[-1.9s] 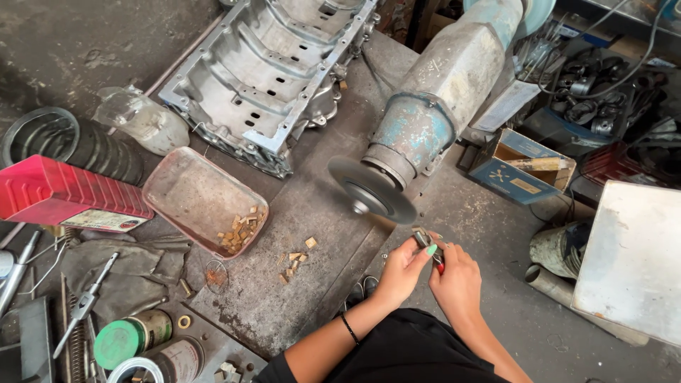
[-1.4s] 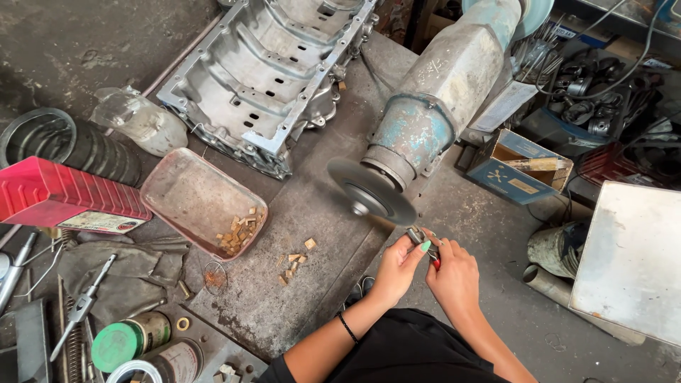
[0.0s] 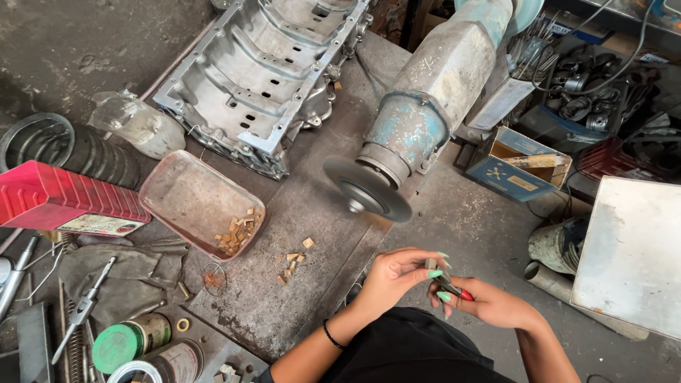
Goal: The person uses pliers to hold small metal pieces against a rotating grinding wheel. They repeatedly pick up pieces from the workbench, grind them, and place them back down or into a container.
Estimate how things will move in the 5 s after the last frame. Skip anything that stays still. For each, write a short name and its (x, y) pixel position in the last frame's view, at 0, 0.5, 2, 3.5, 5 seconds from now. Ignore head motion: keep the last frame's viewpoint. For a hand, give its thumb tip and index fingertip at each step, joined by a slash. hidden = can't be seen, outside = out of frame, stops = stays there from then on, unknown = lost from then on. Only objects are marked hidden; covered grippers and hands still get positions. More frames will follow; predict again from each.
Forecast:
red-handled pliers: (449, 286) (446, 281) (418, 242) (335, 312) (341, 303)
small square metal piece: (431, 264) (422, 268) (407, 226) hidden hidden
left hand: (433, 272)/(440, 259) (421, 279)/(426, 262) (417, 242)/(425, 234) (278, 354)/(270, 341) (253, 347)/(244, 343)
right hand: (442, 296)/(432, 302) (450, 296)/(438, 285) (429, 260)/(424, 240) (338, 323)/(349, 320) (345, 323)/(338, 324)

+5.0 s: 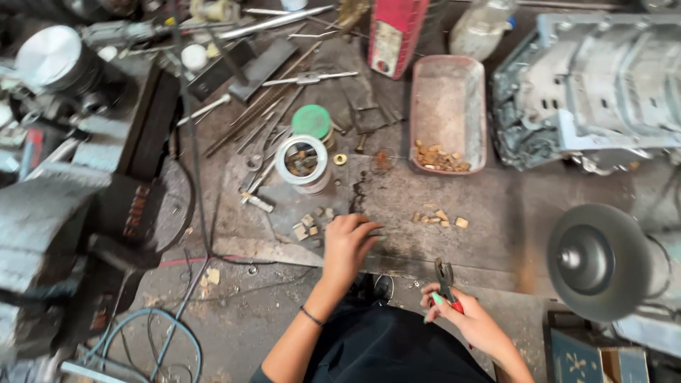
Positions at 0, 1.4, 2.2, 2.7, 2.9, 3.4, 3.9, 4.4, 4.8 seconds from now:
red-handled pliers: (448, 289) (487, 316) (502, 323) (540, 356) (545, 367) (541, 348) (547, 345) (536, 348) (513, 360)
small square metal piece: hidden (488, 285) (504, 305) (507, 344) (509, 356) (540, 318) (550, 312) (540, 318) (518, 334)
left hand: (382, 234)/(380, 225) (497, 293)/(508, 285) (519, 323)/(548, 312) (507, 344)/(523, 327) (520, 365)/(558, 340) (511, 352)/(518, 317) (500, 340)/(497, 310) (519, 342)/(534, 317) (529, 339)/(553, 345)
right hand: (436, 303)/(424, 294) (478, 315)/(470, 314) (499, 327)/(504, 327) (559, 345)/(568, 348) (565, 354)/(572, 359) (537, 368)/(545, 361) (537, 363)/(547, 362) (530, 354)/(535, 364) (507, 368)/(508, 374)

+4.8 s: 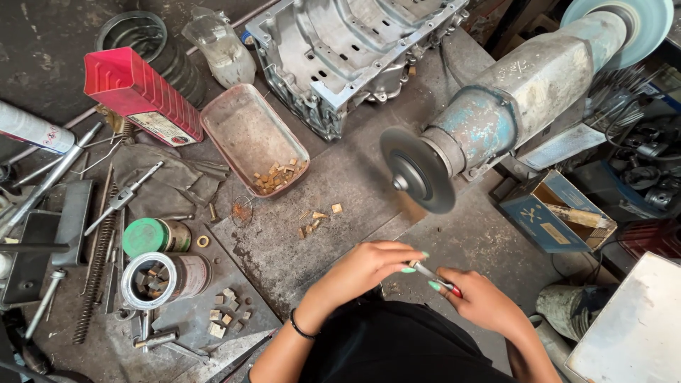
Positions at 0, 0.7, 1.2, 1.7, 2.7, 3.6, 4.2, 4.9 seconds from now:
red-handled pliers: (437, 279) (436, 283) (462, 247) (462, 241) (438, 257) (439, 259) (463, 249) (467, 235)
small square metal piece: (415, 263) (416, 263) (448, 227) (446, 219) (410, 248) (412, 251) (447, 229) (450, 215)
left hand: (408, 269)/(425, 258) (414, 272)/(426, 256) (412, 277)/(419, 251) (406, 275)/(414, 257) (410, 244)/(411, 242) (411, 248)/(416, 247) (419, 257)/(420, 245) (416, 260)/(417, 246)
right hand: (437, 289)/(442, 292) (428, 291)/(431, 295) (466, 264)/(470, 259) (465, 258)/(471, 246) (454, 270)/(454, 261) (460, 270)/(454, 250) (466, 266)/(472, 257) (471, 255)/(480, 243)

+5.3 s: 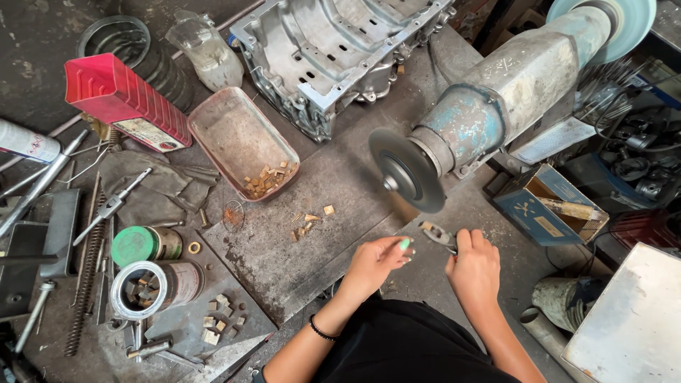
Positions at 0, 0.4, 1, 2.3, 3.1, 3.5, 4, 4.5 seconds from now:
red-handled pliers: (447, 242) (434, 261) (433, 259) (450, 236) (424, 261) (405, 270) (381, 271) (349, 280)
small square metal piece: (426, 226) (404, 254) (405, 254) (434, 217) (394, 262) (387, 267) hidden hidden
left hand: (405, 245)/(409, 240) (413, 256)/(401, 236) (409, 253)/(399, 229) (403, 243)/(401, 238) (400, 275)/(397, 248) (396, 277)/(393, 254) (304, 258)/(304, 246) (235, 320)/(234, 323)
right hand: (455, 260)/(461, 247) (455, 267)/(449, 257) (455, 264)/(449, 247) (451, 254)/(461, 244) (440, 272)/(436, 241) (398, 272)/(388, 249) (375, 275)/(363, 256) (342, 286)/(330, 272)

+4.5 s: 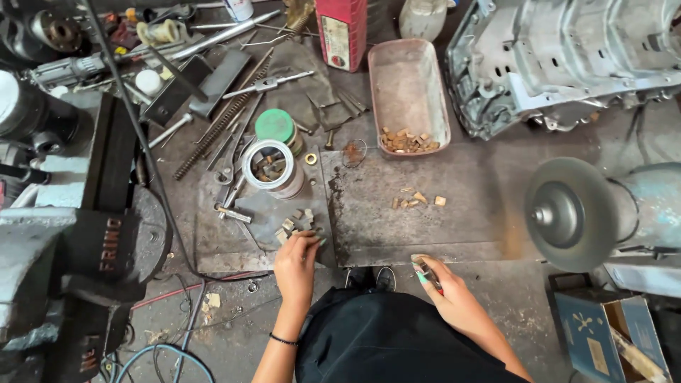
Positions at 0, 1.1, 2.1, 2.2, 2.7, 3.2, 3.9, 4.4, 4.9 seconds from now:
red-handled pliers: (430, 277) (445, 287) (468, 284) (468, 285) (472, 291) (474, 295) (477, 292) (483, 284) (476, 288)
small square metal piece: hidden hidden (463, 261) (464, 261) (468, 263) (488, 261) (481, 247) (478, 270) (480, 273)
left hand: (318, 241)/(316, 243) (394, 211)/(395, 198) (470, 273)/(475, 255) (470, 272)/(475, 255) (475, 276)/(481, 260) (485, 268)/(489, 255) (474, 251)/(483, 237) (488, 277)/(487, 264) (491, 278)/(497, 266)
right hand: (422, 277)/(414, 258) (442, 295)/(434, 269) (456, 284)/(442, 274) (457, 284)/(443, 277) (456, 289)/(459, 301) (461, 292)/(462, 309) (464, 291)/(463, 288) (482, 291)/(480, 263) (471, 293)/(471, 279)

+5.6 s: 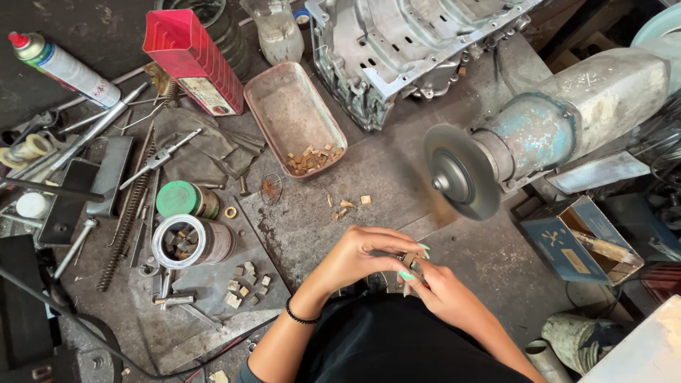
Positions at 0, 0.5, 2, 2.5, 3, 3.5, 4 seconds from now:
red-handled pliers: (416, 273) (417, 276) (409, 248) (470, 260) (481, 260) (479, 259) (474, 255)
small square metal piece: (409, 260) (410, 262) (395, 217) (460, 230) (472, 227) (469, 226) (461, 225)
left hand: (408, 270)/(421, 250) (409, 273)/(421, 252) (434, 260)/(419, 224) (502, 284)/(502, 266) (515, 283)/(513, 273) (513, 283)/(511, 280) (509, 276)/(509, 271)
right hand: (406, 275)/(403, 276) (407, 278)/(407, 286) (406, 267)/(398, 253) (469, 285)/(468, 259) (477, 283)/(481, 263) stops

